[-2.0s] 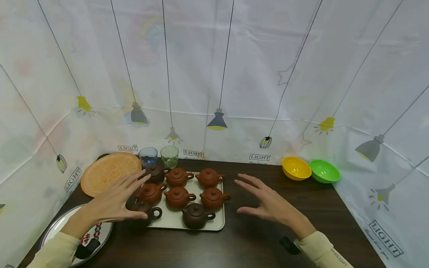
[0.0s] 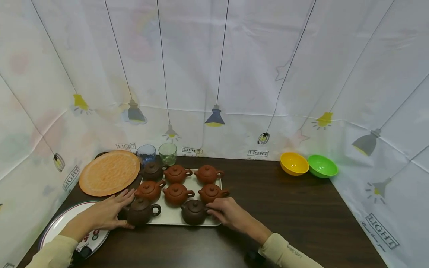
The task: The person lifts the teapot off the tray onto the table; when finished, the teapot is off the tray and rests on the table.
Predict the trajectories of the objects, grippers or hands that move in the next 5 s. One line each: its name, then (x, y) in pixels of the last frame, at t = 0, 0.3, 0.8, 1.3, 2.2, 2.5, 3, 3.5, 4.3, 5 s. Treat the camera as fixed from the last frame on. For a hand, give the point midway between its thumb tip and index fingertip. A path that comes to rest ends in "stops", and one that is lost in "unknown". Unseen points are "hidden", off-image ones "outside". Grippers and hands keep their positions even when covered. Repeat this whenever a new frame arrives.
dark brown clay teapot: (194, 212) (196, 211) (226, 192) (236, 172) (236, 168) stops
right hand: (213, 207) (216, 206) (245, 186) (254, 168) (253, 165) (252, 164) (236, 154) (176, 185) (160, 206) (167, 201)

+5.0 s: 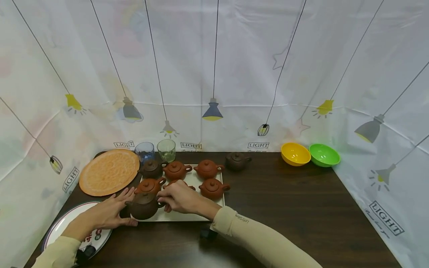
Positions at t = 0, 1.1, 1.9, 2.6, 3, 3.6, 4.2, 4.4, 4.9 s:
dark brown clay teapot: (143, 205) (259, 167) (261, 166) stops
red-brown clay teapot: (212, 189) (212, 189) (212, 189) (212, 189) (212, 189) (212, 189) (212, 189) (213, 188) (232, 179)
right hand: (167, 199) (277, 165) (277, 163) (277, 153) (247, 160) (229, 185) (229, 184) (231, 182) (250, 174)

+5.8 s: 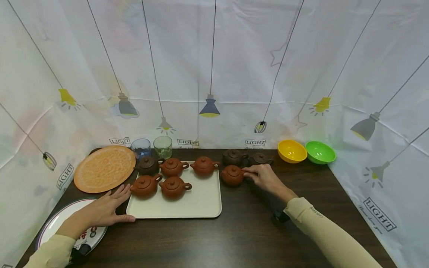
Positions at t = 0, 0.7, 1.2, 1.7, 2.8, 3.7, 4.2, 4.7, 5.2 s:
red-brown clay teapot: (173, 188) (173, 188) (173, 188) (173, 188) (184, 191) (259, 185) (267, 179) stops
right hand: (250, 171) (245, 163) (204, 174) (190, 183) (202, 184) (277, 179) (283, 174) stops

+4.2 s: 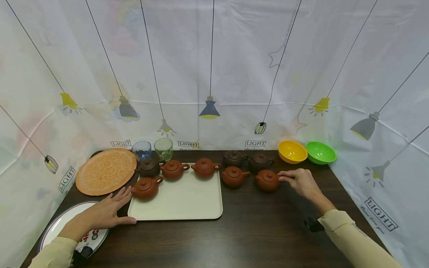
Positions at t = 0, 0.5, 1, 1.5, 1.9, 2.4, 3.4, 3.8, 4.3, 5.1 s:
red-brown clay teapot: (145, 188) (145, 188) (145, 188) (145, 188) (145, 188) (145, 188) (146, 188) (149, 192) (172, 194) (233, 198)
right hand: (284, 174) (282, 175) (284, 174) (263, 164) (221, 162) (178, 174) (164, 183) (168, 185) (191, 187) (251, 192)

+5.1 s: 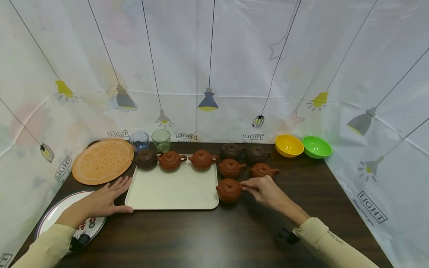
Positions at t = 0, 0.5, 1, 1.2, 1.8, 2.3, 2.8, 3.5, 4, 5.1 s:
red-brown clay teapot: (202, 159) (202, 159) (202, 159) (202, 159) (202, 159) (202, 159) (202, 159) (202, 158) (233, 164) (265, 195)
right hand: (247, 185) (248, 185) (248, 186) (249, 185) (242, 169) (221, 154) (219, 157) (221, 155) (252, 162) (282, 190)

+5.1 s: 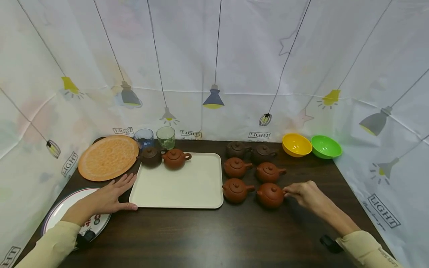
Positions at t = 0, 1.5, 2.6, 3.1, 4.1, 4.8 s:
red-brown clay teapot: (175, 159) (175, 159) (174, 159) (175, 159) (184, 165) (231, 210)
right hand: (289, 191) (273, 172) (191, 156) (196, 157) (205, 161) (253, 201)

